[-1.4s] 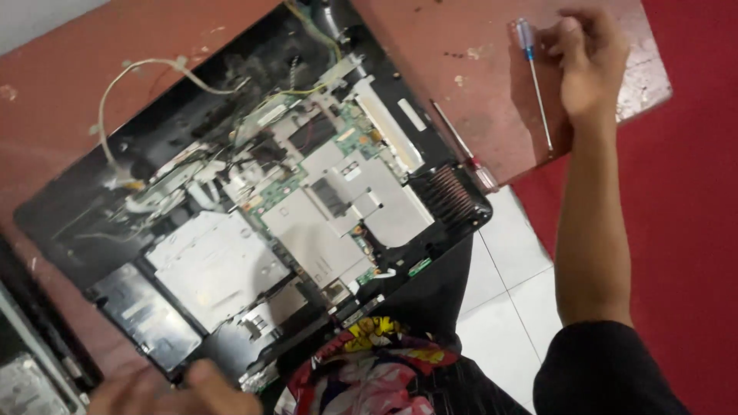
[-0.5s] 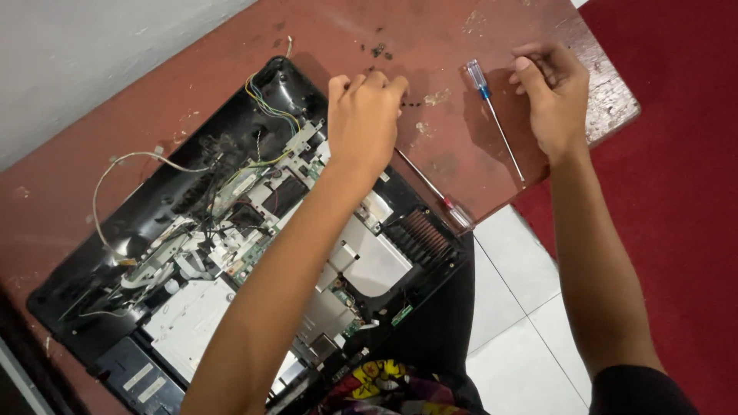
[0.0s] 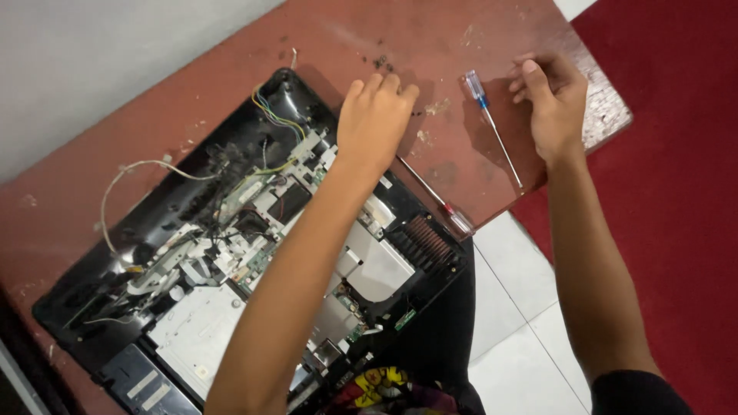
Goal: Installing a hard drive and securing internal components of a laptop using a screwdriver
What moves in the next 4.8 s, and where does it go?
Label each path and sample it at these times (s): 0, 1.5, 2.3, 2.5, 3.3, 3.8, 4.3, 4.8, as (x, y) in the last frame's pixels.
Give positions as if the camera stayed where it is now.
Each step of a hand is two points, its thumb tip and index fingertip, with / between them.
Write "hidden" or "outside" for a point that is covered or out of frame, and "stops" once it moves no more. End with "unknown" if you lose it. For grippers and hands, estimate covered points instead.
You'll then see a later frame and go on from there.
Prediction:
red-collared screwdriver with clear handle: (438, 198) (489, 225) (524, 226) (460, 361) outside outside outside outside
left hand: (391, 105)/(402, 99) outside outside outside outside outside outside outside
right hand: (527, 63)/(517, 63) (467, 228)/(454, 214) (521, 245)/(517, 221) (484, 387)/(475, 383) outside outside outside outside/(391, 405)

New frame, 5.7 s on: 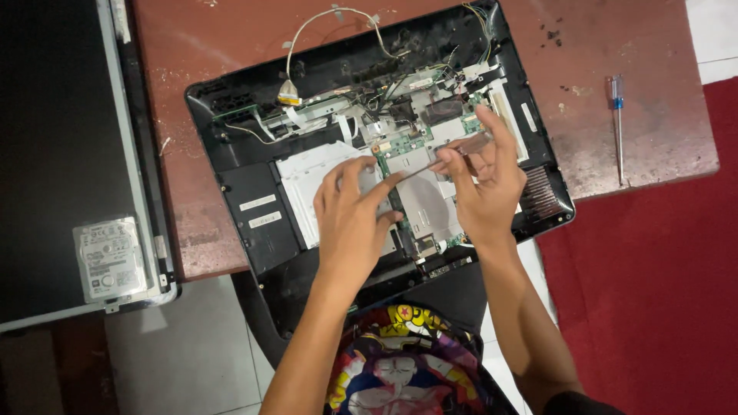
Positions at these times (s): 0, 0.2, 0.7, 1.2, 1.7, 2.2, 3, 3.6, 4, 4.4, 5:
red-collared screwdriver with clear handle: (441, 160) (438, 160) (430, 161) (417, 171) (393, 182) (410, 178) (423, 184) (408, 172) (416, 182) (424, 180) (423, 181)
left hand: (400, 218)/(401, 179) (399, 215)/(398, 180) (401, 214)/(395, 179) (402, 215)/(394, 180) (404, 219)/(388, 183) (406, 223)/(385, 181) (438, 170)/(439, 165) (437, 172)/(421, 156) (434, 180)/(441, 168) (421, 178)/(440, 171) (426, 183)/(443, 164)
right hand: (448, 148)/(482, 108) (443, 147)/(476, 108) (433, 153)/(463, 116) (408, 171)/(428, 137) (386, 187)/(394, 173) (393, 181)/(413, 160) (391, 176)/(399, 168) (384, 180)/(406, 173) (398, 181)/(413, 178) (411, 179)/(416, 181) (412, 180)/(414, 181)

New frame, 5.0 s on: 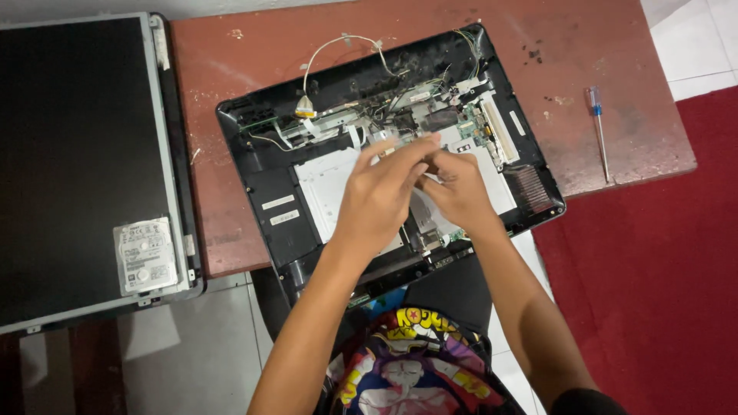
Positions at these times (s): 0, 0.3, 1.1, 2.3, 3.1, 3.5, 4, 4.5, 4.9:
red-collared screwdriver with clear handle: (422, 169) (422, 169) (423, 169) (569, 208) (622, 150) (622, 154) (617, 150) stops
silver 2.5-inch hard drive: (145, 256) (145, 256) (145, 256) (140, 268) (221, 325) (218, 320) (248, 315) (345, 269) (366, 260)
left hand: (425, 164)/(438, 146) (437, 175)/(433, 139) (423, 159)/(431, 145) (140, 279)/(106, 285) (203, 347)/(176, 351) (199, 344)/(169, 348) (231, 341)/(200, 345) (331, 284)/(318, 268) (353, 267)/(338, 252)
right hand: (412, 174)/(414, 175) (415, 166)/(422, 164) (418, 165)/(422, 178) (586, 206)/(591, 206) (624, 161)/(634, 165) (626, 165)/(635, 162) (627, 179)/(658, 186) (396, 292)/(384, 280) (394, 287)/(383, 282)

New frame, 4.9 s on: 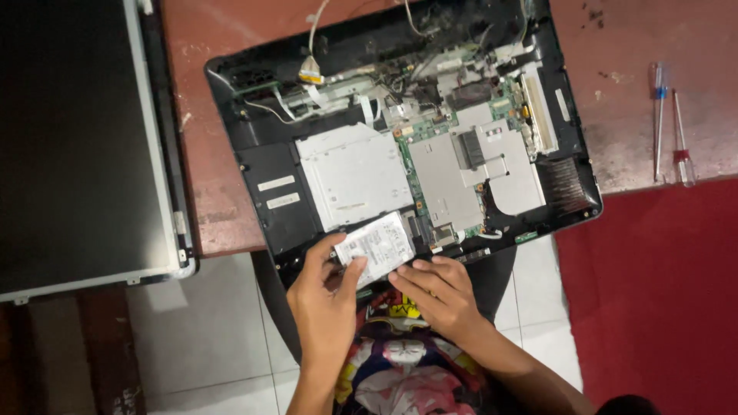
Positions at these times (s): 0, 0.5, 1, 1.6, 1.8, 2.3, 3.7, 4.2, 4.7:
silver 2.5-inch hard drive: (375, 248) (391, 246) (390, 242) (391, 242) (391, 243) (392, 241) (387, 242) stops
left hand: (360, 259)/(344, 241) (377, 252)/(361, 233) (378, 248)/(363, 229) (379, 250)/(362, 228) (383, 249)/(366, 226) (390, 251)/(373, 228) (376, 260)/(370, 244) (354, 274)/(327, 273) (370, 287)/(333, 266)
right hand: (403, 282)/(391, 277) (405, 274)/(393, 277) (404, 281)/(394, 280) (395, 282)/(395, 282) (393, 282)/(396, 283) (404, 286)/(398, 283) (402, 284)/(389, 280) (372, 307)/(375, 266) (378, 292)/(367, 257)

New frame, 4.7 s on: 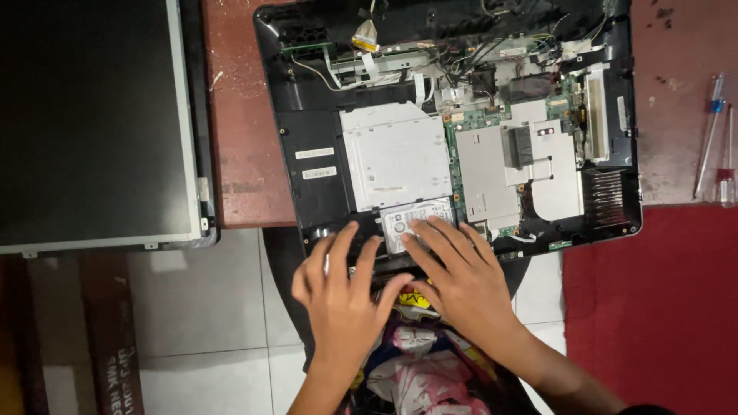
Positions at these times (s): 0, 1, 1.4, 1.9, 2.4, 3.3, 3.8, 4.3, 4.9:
red-collared screwdriver with clear handle: (728, 159) (728, 159) (728, 159) (728, 159) outside (735, 229) (562, 273) (541, 291) (531, 288)
tiny black screw: hidden hidden hidden hidden hidden hidden (456, 332) (418, 360) (402, 341)
left hand: (408, 269)/(372, 242) (415, 272)/(377, 239) (452, 308)/(420, 280) (661, 316)/(657, 293) (660, 63)/(679, 67) outside (458, 326)/(445, 331) (418, 348)/(407, 368) (403, 334)/(391, 345)
right hand: (409, 275)/(404, 237) (420, 285)/(415, 233) (734, 212)/(736, 203) (730, 193)/outside outside outside (641, 274)/(656, 251) (614, 305)/(629, 282) (595, 301)/(612, 281)

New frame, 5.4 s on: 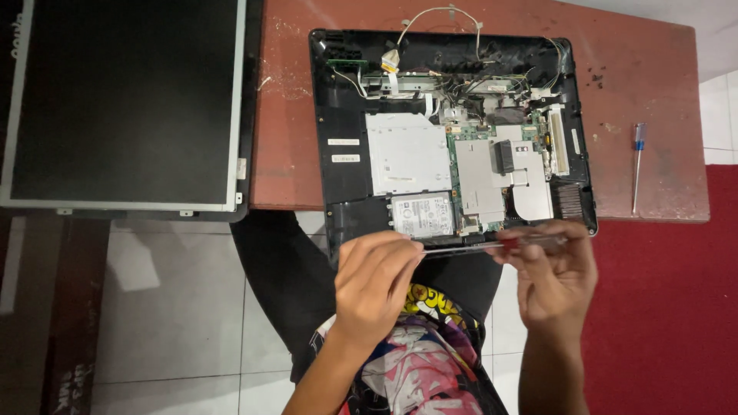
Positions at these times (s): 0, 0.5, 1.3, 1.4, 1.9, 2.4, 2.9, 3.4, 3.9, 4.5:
red-collared screwdriver with clear handle: (496, 244) (458, 200) (439, 188) (439, 188) (436, 188) (436, 190) (432, 193) (445, 199) (450, 206) (461, 206)
tiny black screw: (423, 251) (398, 212) (401, 201) (401, 201) (401, 201) (401, 203) (399, 203) (397, 207) (402, 211) (406, 217)
left hand: (422, 248)/(421, 250) (410, 230)/(394, 200) (409, 227)/(399, 201) (409, 225)/(399, 201) (409, 223)/(399, 200) (412, 223)/(398, 202) (412, 225)/(397, 201) (410, 217)/(391, 204) (407, 217)/(395, 214) (404, 222)/(402, 220)
right hand: (526, 244)/(540, 234) (484, 189)/(499, 177) (444, 177)/(466, 170) (443, 176)/(466, 170) (441, 178)/(463, 170) (442, 179)/(462, 172) (437, 191)/(457, 179) (450, 195)/(473, 184) (461, 200)/(482, 190) (477, 199)/(496, 187)

